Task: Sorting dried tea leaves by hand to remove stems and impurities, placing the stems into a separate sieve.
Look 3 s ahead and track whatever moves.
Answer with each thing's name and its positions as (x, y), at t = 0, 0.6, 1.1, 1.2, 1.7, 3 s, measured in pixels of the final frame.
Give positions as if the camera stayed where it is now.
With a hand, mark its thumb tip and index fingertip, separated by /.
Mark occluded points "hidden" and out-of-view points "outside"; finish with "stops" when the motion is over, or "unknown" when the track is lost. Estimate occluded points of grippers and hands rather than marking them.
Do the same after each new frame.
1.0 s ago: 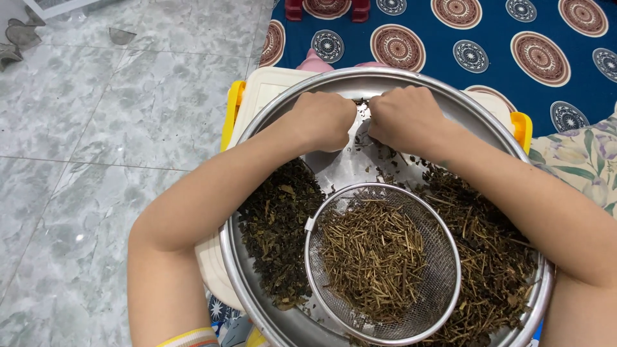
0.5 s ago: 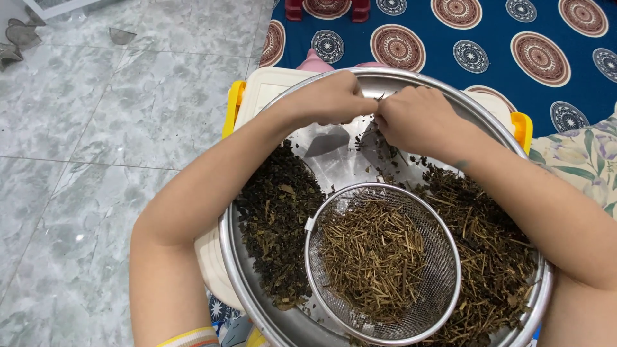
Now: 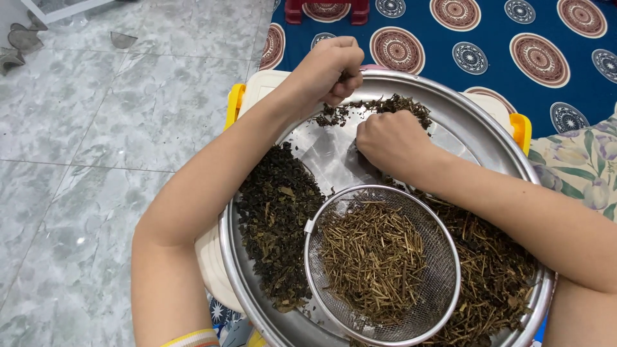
left hand: (355, 74)/(345, 65) (346, 71)/(344, 71) (360, 57)/(334, 57) (368, 61)/(350, 67) (322, 111)/(326, 108) (369, 87)/(366, 97)
right hand: (370, 132)/(381, 143) (369, 110)/(385, 113) (409, 42)/(414, 64) (402, 38)/(417, 60) (398, 50)/(386, 51) (379, 58)/(393, 75)

